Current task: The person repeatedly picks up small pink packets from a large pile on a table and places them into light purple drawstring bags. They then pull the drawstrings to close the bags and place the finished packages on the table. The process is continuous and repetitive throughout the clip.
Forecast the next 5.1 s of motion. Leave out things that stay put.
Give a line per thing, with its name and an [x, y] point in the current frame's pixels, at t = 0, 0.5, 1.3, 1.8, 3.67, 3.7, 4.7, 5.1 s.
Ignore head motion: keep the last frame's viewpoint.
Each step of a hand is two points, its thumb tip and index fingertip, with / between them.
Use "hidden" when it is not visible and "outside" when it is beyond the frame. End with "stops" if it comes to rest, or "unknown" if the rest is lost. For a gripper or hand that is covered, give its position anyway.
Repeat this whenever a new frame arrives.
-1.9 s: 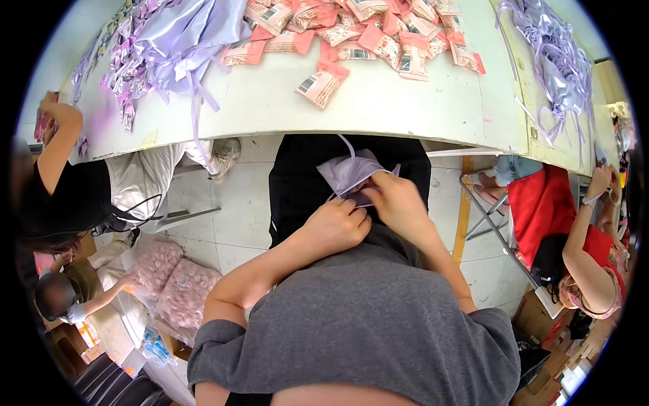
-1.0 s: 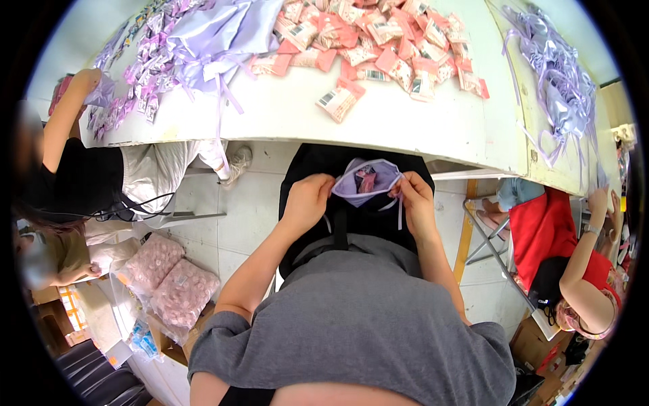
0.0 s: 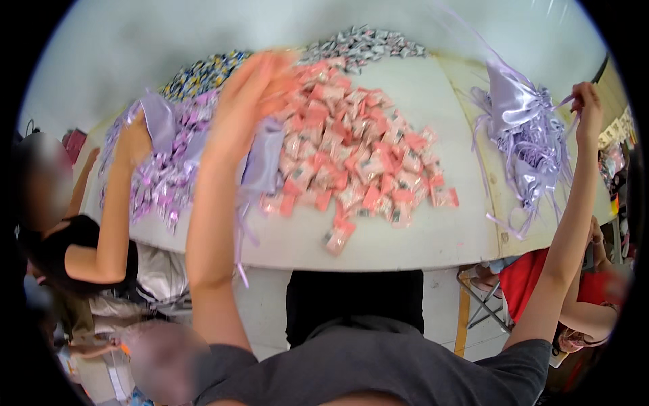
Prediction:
light purple satin drawstring bag: hidden [220, 137] [250, 111] [381, 280] [371, 313] [372, 314] [503, 210] hidden
small pink and silver packets: hidden hidden [378, 101] [408, 180] hidden hidden hidden hidden
left hand: [271, 60]/[285, 57] [204, 149]/[199, 142] [210, 106]/[220, 99] [355, 307]/[366, 302] [317, 300]/[318, 315] [316, 298]/[317, 314] [189, 149]/[182, 151] [190, 163]/[186, 161]
right hand: [582, 83]/[576, 88] [367, 63]/[364, 51] [378, 110]/[371, 97] [414, 188]/[397, 170] [406, 299]/[407, 309] [410, 299]/[406, 309] [525, 188]/[518, 199] [436, 208]/[438, 188]

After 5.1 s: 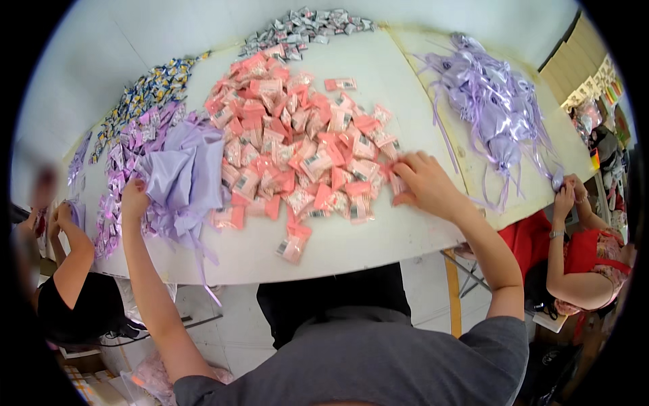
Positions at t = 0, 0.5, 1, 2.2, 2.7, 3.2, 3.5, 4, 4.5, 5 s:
light purple satin drawstring bag: [169, 178] [168, 175] [159, 159] [341, 300] [347, 300] [339, 292] [353, 307] [403, 276] hidden hidden
small pink and silver packets: hidden hidden hidden [368, 312] [342, 303] [337, 296] hidden hidden hidden hidden
left hand: [147, 184]/[143, 183] [138, 170]/[135, 165] [144, 171]/[127, 153] [351, 335]/[355, 329] [333, 327]/[341, 323] [318, 307]/[324, 298] [294, 338]/[286, 356] [301, 347]/[325, 337] [201, 221]/[198, 207] [190, 229]/[188, 224]
right hand: [403, 193]/[402, 171] [330, 47]/[321, 33] [335, 56]/[328, 50] [354, 309]/[355, 307] [390, 299]/[374, 281] [367, 288]/[366, 294] [418, 272]/[408, 285] [438, 246]/[444, 240] [346, 53]/[355, 29] [339, 87]/[346, 81]

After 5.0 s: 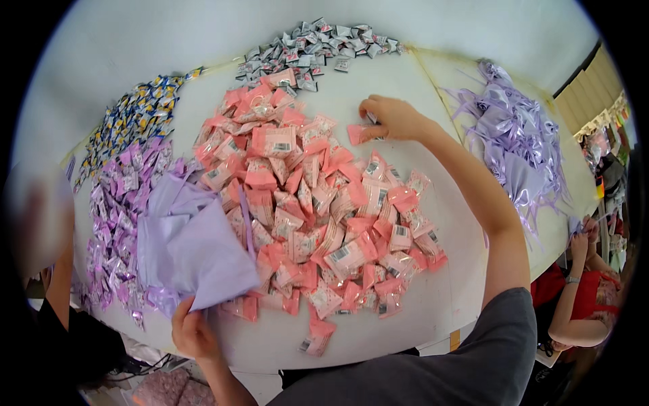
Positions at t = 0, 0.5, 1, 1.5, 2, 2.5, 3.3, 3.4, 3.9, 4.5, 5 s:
light purple satin drawstring bag: [215, 259] outside [358, 404] [368, 386] [359, 371] [347, 363] outside hidden hidden hidden hidden
light purple satin drawstring bag: hidden hidden hidden hidden hidden hidden hidden hidden [173, 228] [174, 242] [176, 234]
small pink and silver packets: [363, 132] outside outside hidden hidden hidden hidden hidden hidden hidden hidden
left hand: [194, 310]/[192, 307] [217, 398]/outside [333, 405]/[344, 405] [345, 393]/[349, 391] [362, 390]/[365, 389] [335, 368]/[328, 356] outside outside [153, 250]/[142, 250] [144, 258]/[139, 259] [150, 256]/[148, 252]
right hand: [363, 128]/[371, 119] [404, 338]/[375, 320] [384, 394]/[378, 398] [397, 382]/[393, 379] [364, 375]/[358, 362] [371, 348]/[369, 339] [453, 393]/[445, 395] [396, 385]/[390, 379] [523, 125]/[520, 106] [325, 71]/[323, 65] [342, 101]/[341, 91]

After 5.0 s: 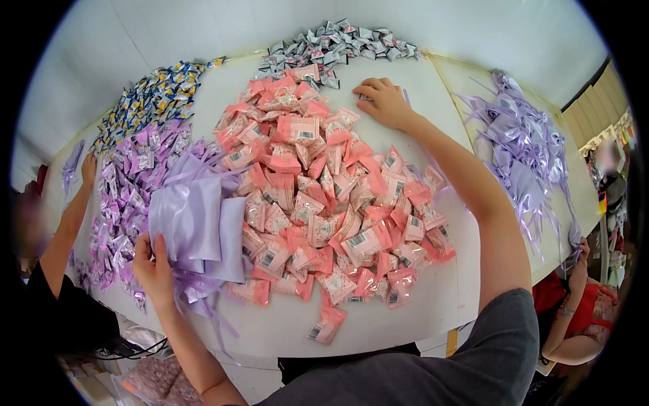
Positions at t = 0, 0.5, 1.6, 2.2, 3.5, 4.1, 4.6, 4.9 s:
light purple satin drawstring bag: [187, 218] [181, 254] [361, 368] [358, 349] hidden hidden hidden hidden
light purple satin drawstring bag: hidden hidden hidden hidden [154, 211] [171, 231] [108, 320] outside
small pink and silver packets: [364, 97] [365, 92] [383, 370] [359, 350] hidden hidden hidden hidden
small pink and silver packets: hidden hidden hidden hidden hidden [322, 79] [363, 80] [453, 192]
left hand: [158, 238]/[156, 235] [156, 258]/[154, 252] [362, 393]/[368, 389] [326, 355]/[328, 356] [172, 245]/[158, 241] [130, 240]/[122, 234] [66, 342]/[64, 334] outside
right hand: [360, 100]/[359, 90] [366, 88]/[373, 88] [377, 378]/[370, 369] [388, 347]/[385, 343] [398, 110]/[393, 94] [327, 86]/[322, 79] [355, 81]/[352, 75] [451, 166]/[427, 152]

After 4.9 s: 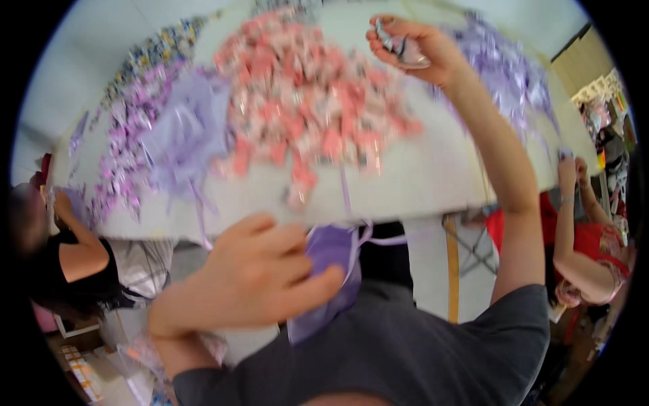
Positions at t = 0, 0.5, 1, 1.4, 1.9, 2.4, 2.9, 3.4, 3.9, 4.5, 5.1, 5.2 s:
light purple satin drawstring bag: [330, 274] [353, 261] [346, 265] [342, 260] [483, 186] hidden hidden hidden hidden hidden hidden hidden
light purple satin drawstring bag: hidden hidden hidden [180, 126] [180, 126] [180, 126] [183, 137] [169, 116] [347, 273] [350, 275] [337, 254] [338, 253]
small pink and silver packets: [403, 49] [373, 268] [350, 258] hidden hidden hidden hidden hidden hidden hidden hidden hidden
small pink and silver packets: hidden hidden hidden hidden hidden hidden hidden hidden [406, 263] [377, 286] hidden hidden
left hand: [307, 285]/[325, 275] [362, 294]/[370, 286] [336, 290]/[346, 288] [309, 260]/[307, 271] [325, 134]/[341, 165] [182, 155]/[176, 147] [170, 167]/[153, 161] [157, 144]/[161, 134] [304, 320]/[310, 314] [360, 306]/[361, 302] [324, 273]/[318, 247] [322, 269]/[307, 238]
right hand: [391, 25]/[373, 21] [359, 265]/[358, 264] [374, 256]/[361, 243] [385, 254]/[385, 255] [575, 151]/[577, 171] [398, 83]/[406, 72] [339, 4]/[342, 4] [347, 9]/[343, 7] [389, 269]/[377, 267] [359, 281]/[357, 279] [366, 246]/[367, 244] [366, 246]/[368, 245]

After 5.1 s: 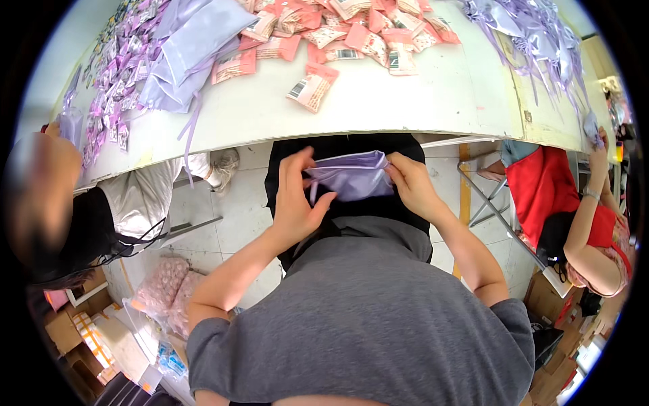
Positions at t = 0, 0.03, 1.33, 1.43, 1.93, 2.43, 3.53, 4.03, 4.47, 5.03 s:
light purple satin drawstring bag: [352, 176] [352, 175] [407, 183] [412, 173] [410, 149] [409, 156] [368, 179] [373, 168] [377, 181] [369, 166]
left hand: [336, 199]/[330, 165] [334, 195]/[315, 157] [305, 171]/[323, 161] [301, 138]/[325, 125] [330, 140]/[326, 161] [311, 139]/[304, 166] [286, 190]/[282, 197] [293, 185]/[297, 189] [273, 162]/[276, 174] [294, 176]/[295, 188]
right hand: [384, 169]/[386, 166] [384, 169]/[386, 168] [518, 167]/[504, 186] [529, 148]/[521, 174] [524, 113]/[521, 135] [510, 117]/[509, 144] [457, 167]/[451, 170] [462, 160]/[455, 165] [486, 164]/[483, 173] [381, 155]/[382, 142]

